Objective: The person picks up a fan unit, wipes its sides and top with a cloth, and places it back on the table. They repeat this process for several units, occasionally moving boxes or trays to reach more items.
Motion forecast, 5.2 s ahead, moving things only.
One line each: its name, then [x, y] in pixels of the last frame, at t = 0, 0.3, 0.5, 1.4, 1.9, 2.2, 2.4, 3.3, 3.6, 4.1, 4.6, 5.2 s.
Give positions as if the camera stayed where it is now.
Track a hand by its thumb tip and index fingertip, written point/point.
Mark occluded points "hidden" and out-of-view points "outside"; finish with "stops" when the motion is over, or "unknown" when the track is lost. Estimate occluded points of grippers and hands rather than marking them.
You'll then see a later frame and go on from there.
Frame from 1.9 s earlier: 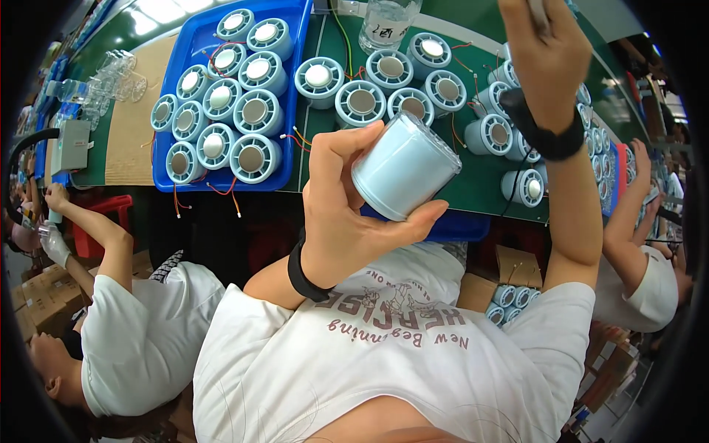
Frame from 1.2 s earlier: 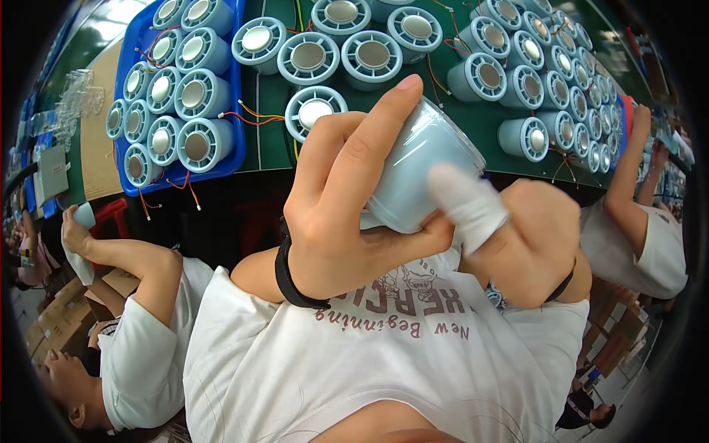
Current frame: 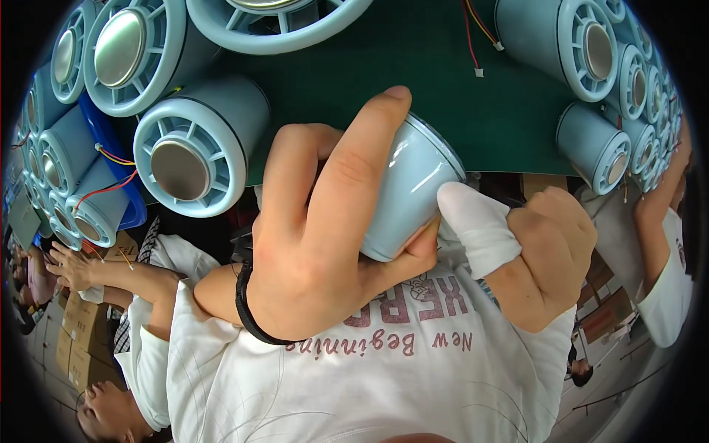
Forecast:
light blue fan unit: [410, 186] [406, 185] [400, 191] [553, 313] [564, 237] [564, 247] [549, 275] [519, 176] [476, 144] [476, 93] [507, 203] outside
white wiping cloth: [479, 227] [491, 224] [588, 260] [565, 290] [556, 281] [544, 242] [522, 261] [483, 196] [458, 181] [487, 142] [552, 265] [614, 356]
left hand: [432, 224]/[392, 104] [414, 214]/[388, 99] [406, 222]/[396, 100] [515, 268]/[549, 362] [507, 212]/[607, 268] [511, 256]/[594, 270] [492, 293]/[570, 276] [530, 251]/[553, 78] [495, 173]/[501, 88] [496, 91]/[482, 42] [513, 247]/[512, 53] unknown
right hand: [464, 229]/[472, 192] [474, 240]/[498, 216] [543, 261]/[559, 243] [579, 292]/[604, 249] [535, 288]/[567, 280] [530, 260]/[582, 214] [530, 290]/[591, 168] [456, 191]/[568, 132] [445, 168]/[535, 105] [463, 138]/[513, 51] [557, 258]/[603, 231] [604, 347]/[645, 334]

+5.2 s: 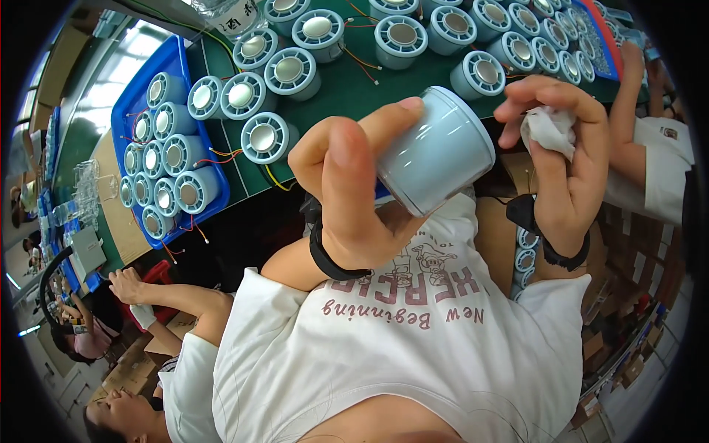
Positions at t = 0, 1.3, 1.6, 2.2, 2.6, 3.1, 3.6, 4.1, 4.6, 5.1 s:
light blue fan unit: [435, 152] [389, 104] [381, 92] [388, 104] stops
white wiping cloth: [549, 130] [581, 147] hidden hidden [581, 398] outside [451, 361] [469, 350] [507, 323] [602, 223]
open cardboard box: hidden hidden hidden hidden [591, 366] [542, 419] [450, 368] [454, 336] hidden hidden
left hand: [447, 175]/[337, 89] [407, 125]/[369, 62] [391, 120]/[377, 82] [413, 152]/[404, 106] [486, 198]/[519, 178] [524, 252]/[556, 243] [524, 249]/[555, 236] [506, 226]/[535, 212] [502, 216]/[528, 196] [522, 288]/[553, 282]
right hand: [539, 138]/[526, 83] [583, 143]/[570, 126] unknown

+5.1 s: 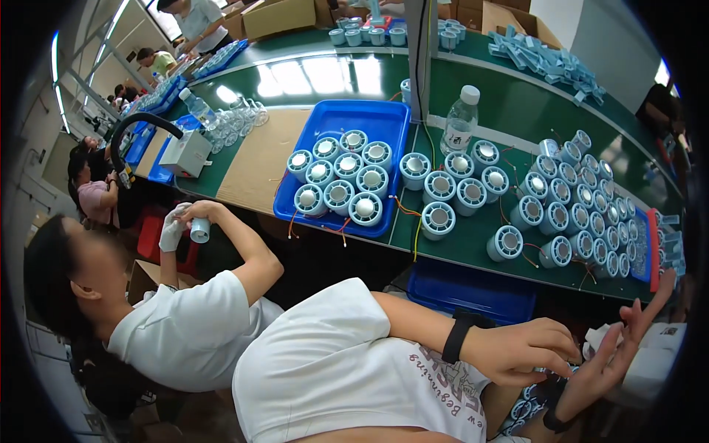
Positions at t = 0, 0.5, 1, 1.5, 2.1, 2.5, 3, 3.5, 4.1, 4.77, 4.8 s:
light blue fan unit: [505, 244] [505, 244] [505, 244] [505, 244] [518, 240] [531, 237] [530, 243] stops
white wiping cloth: [598, 338] [615, 213] [597, 208] [611, 226] [572, 237] [555, 220] [464, 196] [446, 214] [470, 229] [459, 232] [460, 232]
light blue fan unit: [407, 90] [407, 90] [407, 90] [407, 90] [407, 90] [407, 90] [407, 90] [524, 124] [524, 165] [496, 212] [496, 214]
left hand: [539, 374]/[563, 364] [536, 321]/[549, 307] [523, 304]/[536, 292] [519, 313]/[537, 312] [515, 260]/[515, 223] [529, 259]/[528, 222] [453, 190]/[453, 184] [436, 216]/[453, 201] [501, 232]/[492, 174] [486, 230]/[481, 196] [485, 227]/[482, 198]
right hand: [617, 326]/[632, 301] [612, 193]/[632, 175] [583, 186]/[608, 170] [627, 209]/[642, 188] [580, 240]/[573, 214] [570, 225]/[561, 199] [528, 179]/[505, 149] [537, 137]/[515, 118] [545, 182]/[519, 139] [529, 238]/[496, 170] [527, 239]/[495, 171]

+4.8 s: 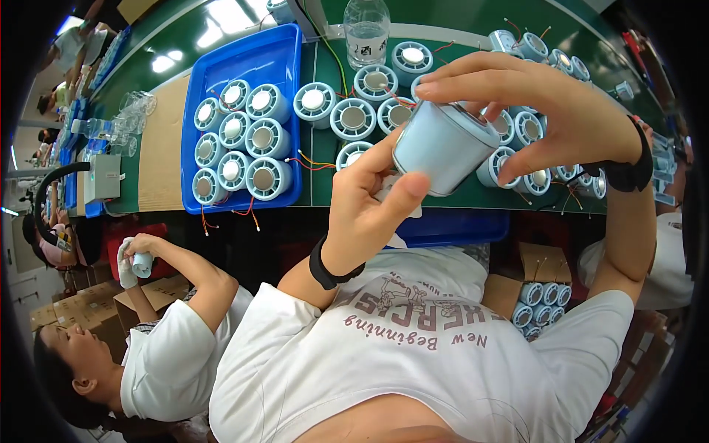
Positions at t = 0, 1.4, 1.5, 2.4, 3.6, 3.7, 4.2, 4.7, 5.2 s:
white wiping cloth: [390, 190] [399, 198] [399, 193] [409, 184] [415, 189] [410, 191] [436, 171] [454, 213] [426, 213]
light blue fan unit: [445, 145] [469, 44] stops
light blue fan unit: [281, 10] [281, 10] [281, 10] [281, 10] outside outside [528, 71] [517, 158] [527, 124]
left hand: [425, 183]/[419, 128] [431, 189]/[440, 176] [430, 184]/[440, 173] [437, 176]/[445, 168] [444, 178]/[449, 170] [440, 180]/[447, 171] [469, 161]/[460, 92] [483, 186]/[474, 127] [461, 200]/[461, 190]
right hand: [496, 189]/[430, 90] [518, 53]/[496, 26] [514, 54]/[495, 28] [503, 53]/[491, 37] [469, 11]/outside [473, 11]/outside [534, 116]/[492, 51] [554, 210]/[507, 102] [532, 167]/[512, 101]

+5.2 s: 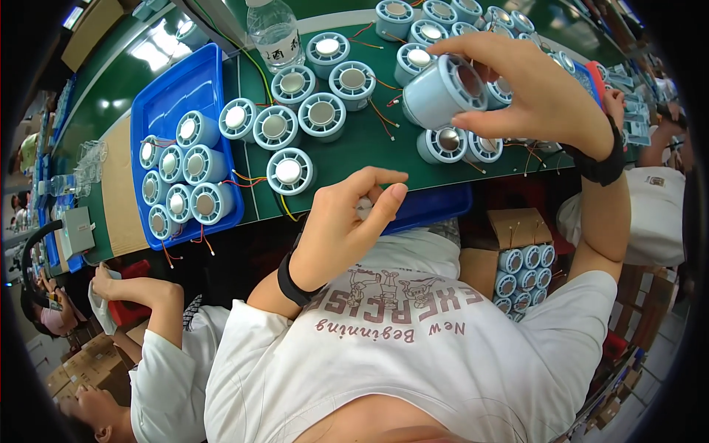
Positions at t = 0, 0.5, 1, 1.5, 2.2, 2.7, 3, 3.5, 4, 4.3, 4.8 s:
white wiping cloth: [366, 207] [303, 205] [287, 209] [307, 244] [337, 238] [318, 249] [318, 250] [324, 245] [307, 227] [304, 202] [317, 189]
light blue fan unit: [444, 92] [392, 125] stops
light blue fan unit: [290, 171] [290, 171] [289, 174] [353, 224] [385, 225] [370, 230] [369, 224] [380, 220] [358, 55] [355, 22] [323, 52]
light blue fan unit: [191, 33] [191, 33] [191, 33] [191, 33] [191, 33] [191, 33] [191, 33] [191, 33] [191, 33] [191, 33] outside
left hand: [399, 188]/[401, 176] [306, 192]/[279, 147] [311, 184]/[265, 161] [328, 256]/[322, 171] [381, 252]/[361, 170] [373, 282]/[345, 189] [379, 283]/[337, 182] [386, 272]/[322, 157] [354, 237]/[343, 282] [324, 207]/[320, 202] [329, 198]/[334, 183]
right hand: [474, 136]/[435, 69] [405, 135]/[370, 93] [373, 202]/[335, 171] [373, 261]/[350, 179] [396, 295]/[427, 127] [395, 248]/[384, 170] [394, 253]/[381, 171] [397, 268]/[369, 173] [391, 87]/[363, 25] [374, 37]/[349, 11] outside

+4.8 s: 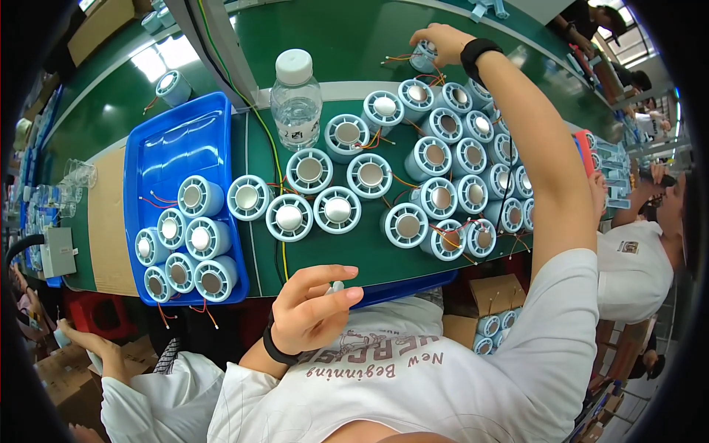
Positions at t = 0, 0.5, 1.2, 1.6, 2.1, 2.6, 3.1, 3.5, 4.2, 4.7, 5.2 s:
white wiping cloth: [336, 289] [347, 302] [353, 327] hidden hidden hidden hidden [394, 283] [418, 328] [403, 324] [317, 277]
light blue fan unit: [424, 55] [418, 161] [391, 283] [421, 144] [403, 141] [394, 152] stops
light blue fan unit: [173, 87] [173, 87] [173, 87] [173, 87] [173, 87] [173, 87] [326, 36] [465, 240] [472, 284] [596, 161] hidden
left hand: [343, 294]/[356, 290] [380, 280]/[363, 233] [337, 296]/[373, 242] [376, 214]/[376, 173] [370, 200]/[387, 176] [371, 213]/[377, 177] [345, 239]/[342, 203] [434, 257]/[431, 202] [437, 280]/[449, 262] [411, 294]/[423, 271] [338, 258]/[312, 214]
right hand: [441, 63]/[416, 42] [451, 172]/[416, 107] [440, 281]/[377, 227] [431, 154]/[431, 94] [420, 152]/[388, 111] [365, 46]/[343, 19] [352, 49]/[319, 16] [472, 245]/[450, 160] [503, 325]/[487, 235] [565, 123]/[573, 107] [538, 113]/[537, 112]

